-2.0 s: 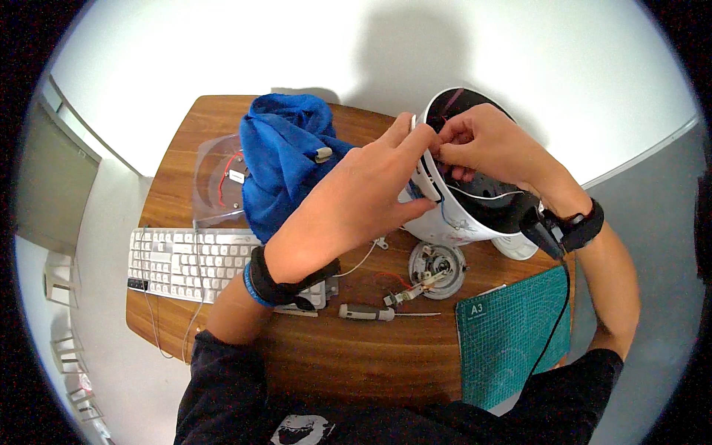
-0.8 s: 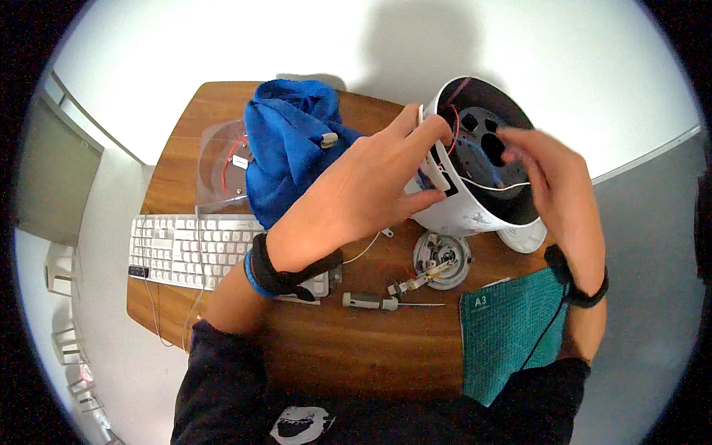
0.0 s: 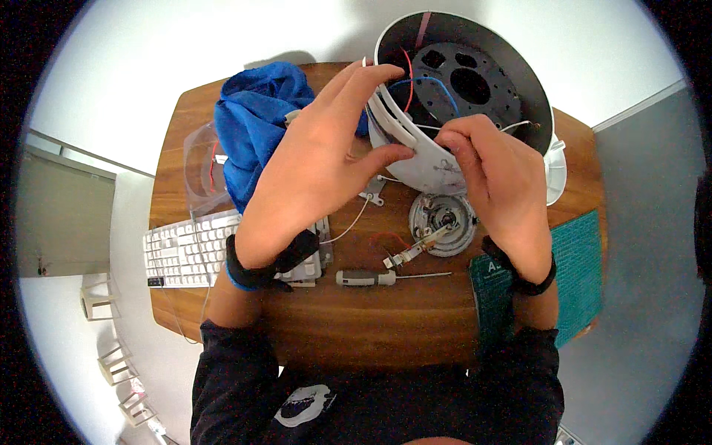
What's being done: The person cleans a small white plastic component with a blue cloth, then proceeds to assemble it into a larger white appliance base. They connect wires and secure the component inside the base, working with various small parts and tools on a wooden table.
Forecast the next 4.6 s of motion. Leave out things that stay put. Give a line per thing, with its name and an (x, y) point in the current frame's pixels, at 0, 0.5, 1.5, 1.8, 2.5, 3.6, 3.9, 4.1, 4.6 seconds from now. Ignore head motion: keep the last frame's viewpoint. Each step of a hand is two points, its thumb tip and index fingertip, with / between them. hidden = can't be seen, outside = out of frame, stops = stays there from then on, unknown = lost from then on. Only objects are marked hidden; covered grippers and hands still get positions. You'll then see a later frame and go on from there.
white rice cooker body with hinged lid: (462, 102) (457, 103) (450, 102) (449, 103) (451, 102) (450, 106) stops
curved white control panel: (388, 113) (364, 117) (342, 128) (342, 129) (339, 143) (338, 143) (341, 141) (341, 138) (340, 134)
left hand: (397, 150)/(396, 72) (388, 159)/(364, 51) (371, 140)/(355, 80) (367, 141)/(359, 95) (359, 143)/(352, 90) (356, 136)/(357, 91) (360, 133)/(370, 99) (364, 129)/(373, 105) (365, 122)/(371, 103)
right hand: (436, 138)/(446, 132) (413, 172)/(431, 168) (410, 185)/(423, 169) (411, 184)/(421, 168) (420, 175)/(429, 163) (419, 172)/(428, 160) (418, 175)/(427, 163) (413, 178)/(423, 165) (406, 182)/(415, 164)

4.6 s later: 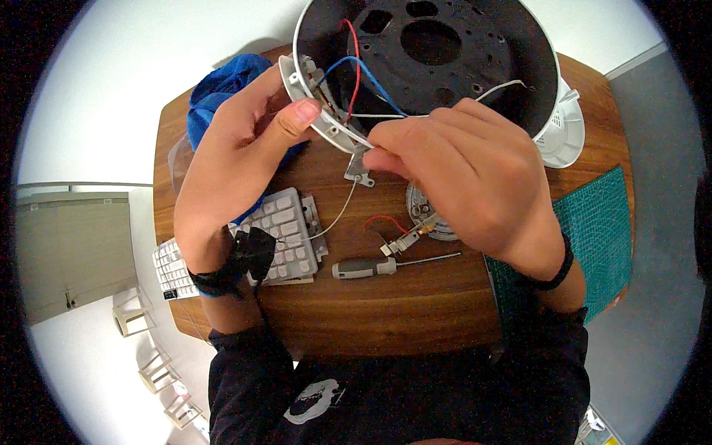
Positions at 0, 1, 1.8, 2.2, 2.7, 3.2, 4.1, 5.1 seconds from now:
white rice cooker body with hinged lid: (426, 65) (428, 57) (430, 69) (426, 86) (416, 102) (397, 111) stops
curved white control panel: (316, 115) (320, 111) (335, 87) (356, 106) (335, 130) (311, 158) stops
round metal heating plate with switch lever: (427, 216) (427, 216) (427, 216) (427, 216) (427, 216) (427, 216) (427, 216) (448, 220)
left hand: (316, 103)/(329, 77) (295, 79)/(317, 69) (340, 112)/(337, 25) (345, 134)/(352, 55) (322, 211)/(337, 175) (326, 251)/(341, 214) (381, 262)/(410, 246) (399, 240)/(418, 192)
right hand: (377, 165)/(380, 143) (391, 164)/(387, 142) (439, 108)/(417, 94) (461, 86)/(442, 62) (468, 146)/(461, 123) (475, 212)/(450, 203) (500, 194)/(493, 182) (509, 197)/(499, 187)

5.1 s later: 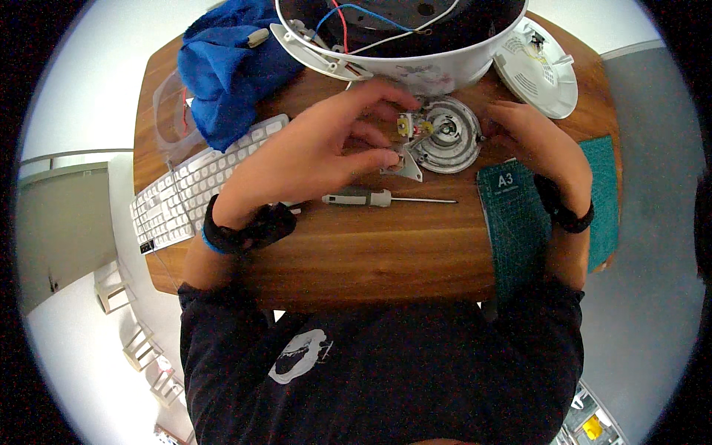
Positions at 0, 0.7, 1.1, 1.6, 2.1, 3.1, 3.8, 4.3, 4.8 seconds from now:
round metal heating plate with switch lever: (445, 136) (442, 136) (444, 138) (440, 140) (432, 141) (420, 163) stops
small white plastic switch button: hidden hidden hidden hidden hidden hidden (250, 113) (230, 74) (211, 82)
left hand: (392, 161)/(413, 114) (391, 179)/(429, 145) (398, 168)/(432, 129) (400, 177)/(434, 145) (381, 182)/(403, 160) (195, 103)/(200, 93) (234, 125)/(225, 115) (223, 85)/(207, 76) (200, 101)/(197, 85)
right hand: (499, 141)/(490, 130) (497, 142)/(487, 134) (496, 144)/(489, 136) (492, 145)/(486, 135) (501, 146)/(494, 135) (501, 150)/(499, 142) (497, 154)/(495, 142) (445, 212)/(434, 188) (253, 113)/(225, 105)

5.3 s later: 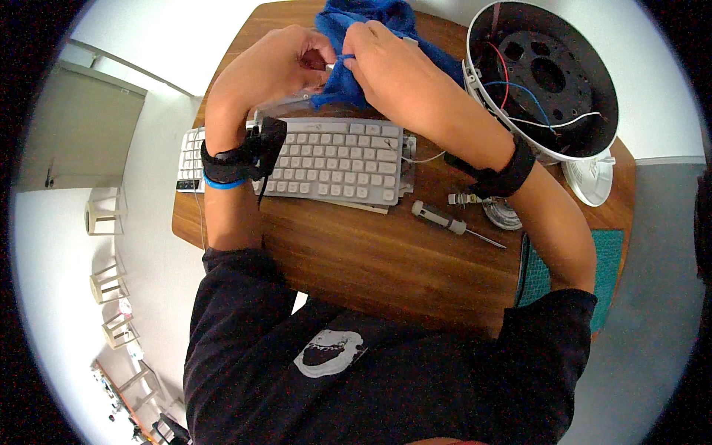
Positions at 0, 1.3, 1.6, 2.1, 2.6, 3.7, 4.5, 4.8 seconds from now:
round metal heating plate with switch lever: (503, 214) (503, 214) (503, 214) (503, 214) (503, 214) hidden (518, 177) (507, 184)
small white plastic switch button: (330, 65) (345, 83) (351, 73) (359, 72) (359, 63) (422, 135) (456, 186) (454, 186)
blue cloth: (365, 39) (372, 40) (371, 35) (377, 31) (378, 29) (399, 64) stops
left hand: (325, 79)/(326, 65) (340, 82)/(350, 67) (345, 71)/(353, 60) (346, 79)/(363, 62) (343, 60)/(357, 43) (393, 132)/(415, 108) (441, 183)/(464, 181) (445, 187)/(457, 183)
right hand: (359, 67)/(354, 52) (367, 83)/(371, 70) (361, 85)/(373, 74) (359, 86)/(375, 77) (369, 80)/(379, 68) (419, 162)/(436, 125) (477, 210)/(477, 192) (479, 203)/(483, 188)

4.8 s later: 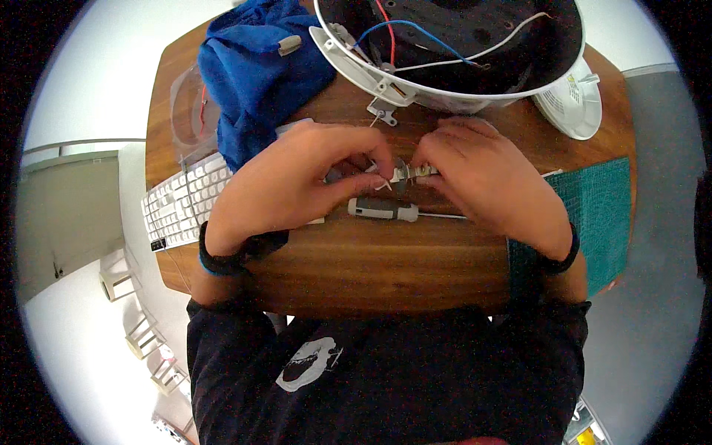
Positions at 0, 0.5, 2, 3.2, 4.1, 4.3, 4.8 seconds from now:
white rice cooker body with hinged lid: (449, 39) (449, 39) (449, 39) (449, 39) (449, 39) (449, 39) (451, 7)
round metal heating plate with switch lever: (456, 150) (450, 162) (467, 141) (463, 151) (442, 193) stops
small white plastic switch button: (382, 177) (379, 176) (382, 168) (383, 165) (397, 182) (406, 178) (405, 178)
left hand: (371, 181)/(383, 173) (370, 178)/(379, 155) (370, 177)/(374, 156) (367, 179)/(373, 163) (325, 132)/(316, 103) (313, 100)/(304, 27) (354, 108)/(355, 34)
right hand: (428, 182)/(427, 164) (430, 182)/(433, 161) (413, 182)/(426, 160) (412, 181)/(414, 163) (428, 191)/(417, 160) (430, 187)/(410, 153) (435, 191)/(409, 151)

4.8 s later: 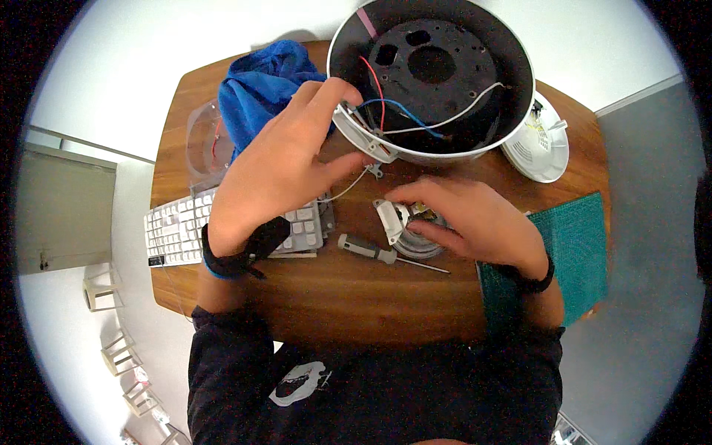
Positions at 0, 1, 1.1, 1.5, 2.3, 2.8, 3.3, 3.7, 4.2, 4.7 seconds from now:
white rice cooker body with hinged lid: (431, 80) (432, 83) (430, 82) (426, 82) (397, 75) (386, 66) (368, 62) (348, 61) (312, 56) (315, 60)
curved white control panel: (362, 136) (329, 102) (329, 99) (321, 84) (319, 108) (308, 116) (304, 124) (280, 118) (271, 112) (269, 111)
round metal heating plate with switch lever: (421, 231) (416, 221) (418, 220) (419, 221) (418, 216) stops
small white plastic switch button: (389, 220) (448, 215) (448, 207) (456, 199) (475, 163) (453, 160) (453, 160) (453, 160) (453, 160) (438, 179)
left hand: (351, 159)/(357, 98) (385, 186)/(414, 143) (387, 177)/(407, 139) (386, 133)/(374, 115) (316, 81)/(291, 92) (298, 94)/(281, 100) (322, 71)/(309, 45) (279, 59)/(291, 55) (252, 46)/(267, 53) (242, 44)/(263, 51)
right hand: (414, 230)/(393, 196) (461, 232)/(444, 199) (459, 227)/(442, 193) (465, 222)/(459, 187) (480, 188)/(470, 153) (473, 148)/(471, 107) (444, 106)/(435, 78) (435, 95)/(421, 76) (495, 110)/(485, 97) (439, 186)/(438, 172)

